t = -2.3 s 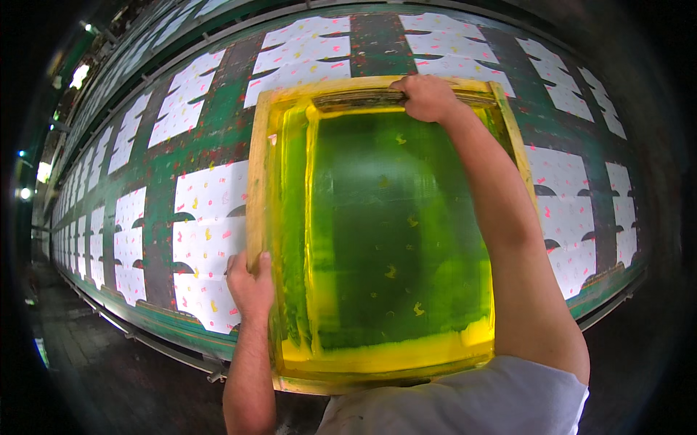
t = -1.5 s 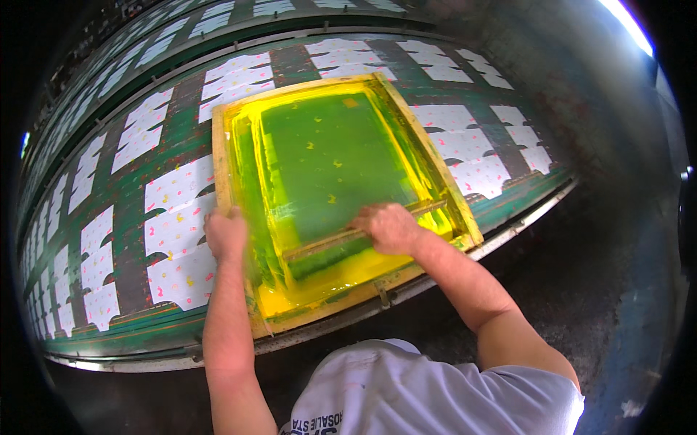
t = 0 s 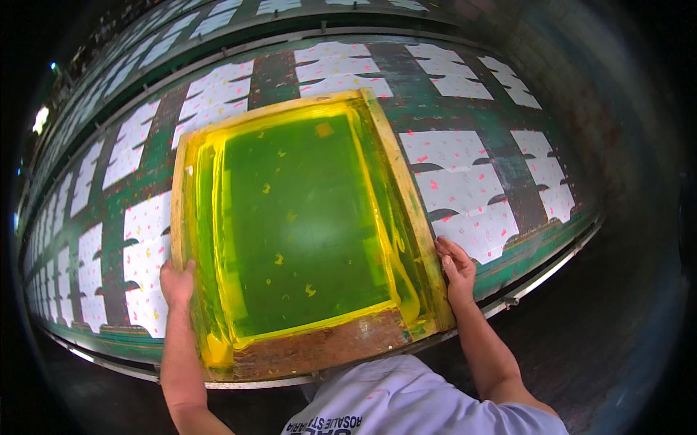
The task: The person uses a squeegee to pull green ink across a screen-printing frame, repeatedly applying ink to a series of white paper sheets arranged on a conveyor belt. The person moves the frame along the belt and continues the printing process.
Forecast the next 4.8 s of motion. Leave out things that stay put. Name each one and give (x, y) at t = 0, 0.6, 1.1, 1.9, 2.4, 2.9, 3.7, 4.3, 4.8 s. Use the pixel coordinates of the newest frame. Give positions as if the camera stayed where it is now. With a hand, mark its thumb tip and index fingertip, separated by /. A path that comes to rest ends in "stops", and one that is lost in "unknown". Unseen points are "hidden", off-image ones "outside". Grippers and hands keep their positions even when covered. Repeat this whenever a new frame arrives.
wooden screen-printing frame with green mesh: (303, 223) (324, 217) (426, 186) (478, 182) (448, 199) (456, 203) (453, 204) (443, 193) (447, 197)
wooden squeegee: (321, 345) (331, 346) (446, 303) (500, 283) (502, 282) (508, 274) (469, 185) (426, 102) (439, 127)
left hand: (190, 261)/(180, 260) (186, 260)/(179, 261) (269, 231)/(258, 231) (351, 222)/(339, 225) (360, 221)/(344, 217) (366, 216)/(354, 203) (363, 214)/(346, 207) (355, 227)/(340, 223) (357, 219)/(343, 216)
right hand: (443, 257)/(442, 239) (471, 244)/(460, 218) (524, 219)/(517, 198) (550, 218)/(547, 197) (522, 286)/(510, 274) (518, 276)/(503, 268) (476, 192)/(461, 180) (433, 106)/(418, 97) (443, 127)/(427, 120)

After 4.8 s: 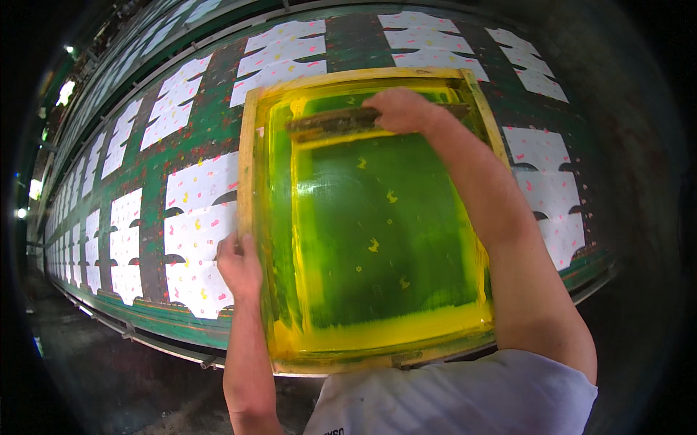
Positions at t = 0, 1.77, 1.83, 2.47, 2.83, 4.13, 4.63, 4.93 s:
wooden screen-printing frame with green mesh: (376, 212) (398, 215) (396, 216) (412, 209) (472, 198) (515, 190) (533, 198) (543, 201)
wooden squeegee: (379, 120) (395, 336) (396, 337) (402, 338) (459, 319) (564, 289) (563, 277) (564, 285)
left hand: (246, 236)/(239, 229) (251, 234)/(234, 238) (253, 235)/(237, 238) (248, 234)/(242, 227) (286, 217)/(278, 211) (448, 210)/(431, 212) (461, 204)/(449, 186) (467, 203)/(458, 187)
right hand: (382, 121)/(365, 109) (513, 264)/(522, 237) (517, 260)/(521, 235) (552, 255)/(540, 225) (578, 233)/(568, 209) (577, 289)/(579, 270) (565, 284)/(559, 272) (572, 288)/(564, 277)

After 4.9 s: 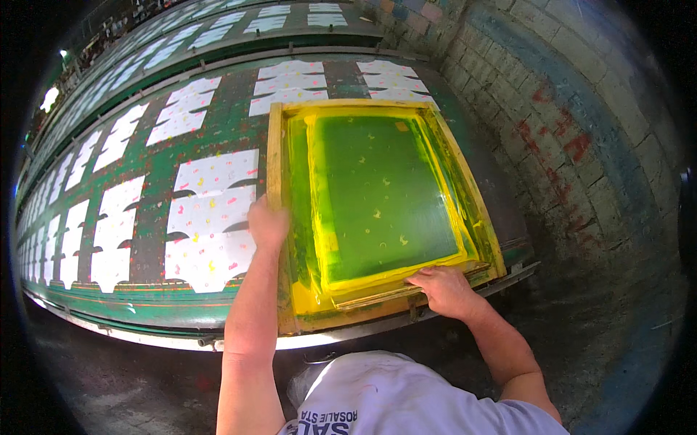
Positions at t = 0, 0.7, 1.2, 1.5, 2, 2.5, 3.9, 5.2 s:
wooden squeegee: (409, 286) (383, 178) (362, 113) (348, 116) (364, 203) (405, 286) (386, 122) (421, 288)
left hand: (279, 209)/(274, 196) (275, 204)/(267, 200) (264, 212)/(252, 213) (264, 208)/(252, 211) (258, 196)/(254, 204) (261, 191)/(261, 201) (254, 207)/(249, 211) (266, 205)/(245, 220)
right hand: (424, 289)/(407, 277) (393, 186)/(376, 173) (371, 116)/(357, 106) (354, 114)/(341, 107) (375, 204)/(354, 201) (418, 291)/(400, 280) (387, 122)/(386, 114) (444, 293)/(438, 274)

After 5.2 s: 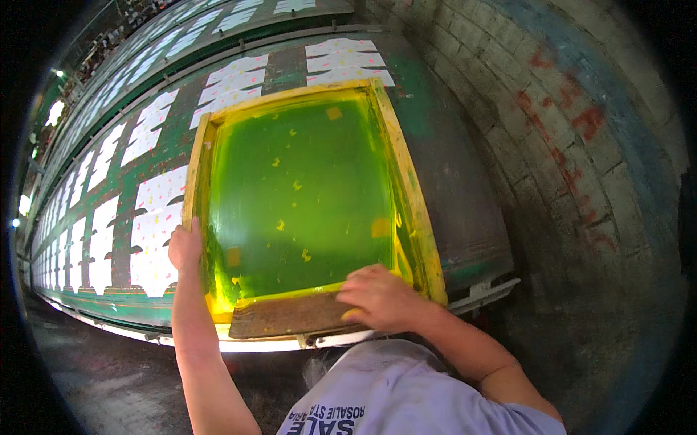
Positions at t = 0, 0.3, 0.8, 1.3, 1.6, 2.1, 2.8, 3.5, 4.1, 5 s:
wooden screen-printing frame with green mesh: (305, 204) (304, 201) (304, 202) (374, 192) (460, 198) (472, 200) (505, 171) (452, 81) (417, 18) outside
wooden squeegee: (316, 313) (320, 313) (318, 317) (401, 327) (483, 320) (502, 311) (543, 254) (506, 150) (458, 62) (394, 10)
left hand: (196, 218)/(184, 232) (194, 222)/(184, 237) (199, 230)/(185, 238) (220, 239)/(209, 238) (286, 244)/(274, 233) (328, 250)/(282, 252) (444, 201)/(408, 216) (373, 117)/(359, 131) (356, 26)/(348, 34) (304, 11)/(304, 16)
right hand: (347, 321)/(343, 298) (415, 235)/(425, 200) (451, 220)/(442, 203) (519, 220)/(505, 197) (560, 228)/(542, 202) (554, 223)/(550, 191) (559, 171)/(551, 159) (515, 93)/(503, 83) (473, 35)/(464, 32) outside

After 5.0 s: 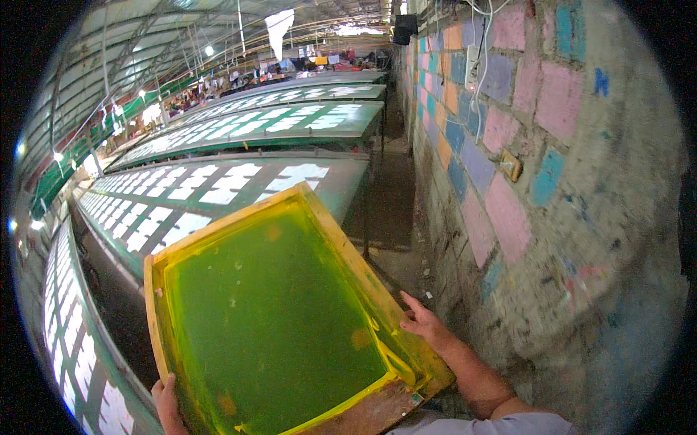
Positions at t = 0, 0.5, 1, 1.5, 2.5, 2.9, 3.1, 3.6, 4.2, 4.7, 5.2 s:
wooden screen-printing frame with green mesh: (272, 324) (302, 218) (324, 180) (347, 150) (341, 128) (339, 139) (344, 150) (353, 180) (314, 190) (294, 188) (298, 218)
wooden squeegee: (354, 419) (365, 299) (361, 231) (380, 187) (380, 149) (385, 141) (384, 137) (376, 150) (333, 159) (312, 160) (308, 160)
left hand: (170, 375)/(173, 382) (199, 279)/(200, 282) (243, 223)/(243, 231) (279, 184)/(279, 192) (308, 150)/(300, 161) (343, 167)/(341, 181) (382, 182)/(385, 197) (434, 215)/(439, 225) (392, 205)/(398, 212) (357, 197)/(361, 202) (353, 200)/(358, 205)
right hand: (398, 322)/(400, 296) (390, 210)/(390, 203) (387, 169)/(389, 165) (398, 137)/(397, 137) (381, 118)/(375, 119) (357, 122)/(347, 126) (347, 128)/(333, 134) (329, 143)/(319, 153) (279, 169)/(274, 178) (261, 170)/(258, 179) (276, 165)/(265, 165)

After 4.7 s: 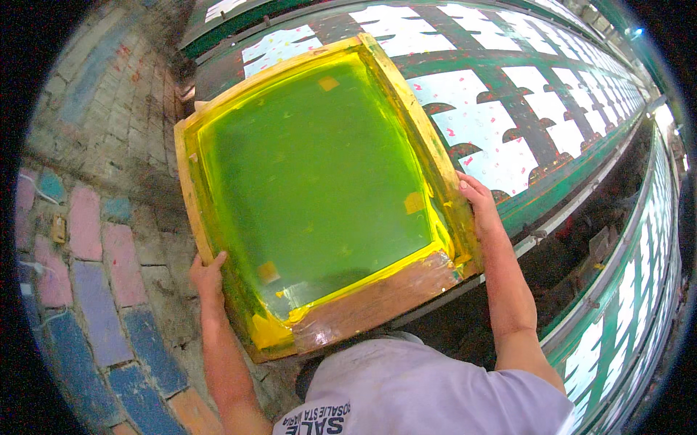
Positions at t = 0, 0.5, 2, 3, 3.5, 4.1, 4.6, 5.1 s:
wooden screen-printing frame with green mesh: (321, 190) (323, 192) (326, 210) (322, 199) (327, 210) (333, 199) (334, 189) (330, 191)
wooden squeegee: (376, 301) (385, 294) (349, 226) (303, 101) (342, 208) (373, 299) (369, 297) (376, 301)
left hand: (222, 255)/(214, 250) (231, 252)/(221, 246) (234, 240)/(226, 237) (228, 250)/(210, 246) (231, 239)/(211, 235) (231, 236)/(216, 239) (224, 243)/(214, 257) (232, 250)/(224, 252)
right hand: (459, 183)/(451, 174) (446, 221)/(451, 188) (361, 236)/(334, 225) (301, 99)/(294, 96) (345, 213)/(338, 206) (364, 327)/(356, 299) (457, 217)/(460, 188) (460, 209)/(459, 175)

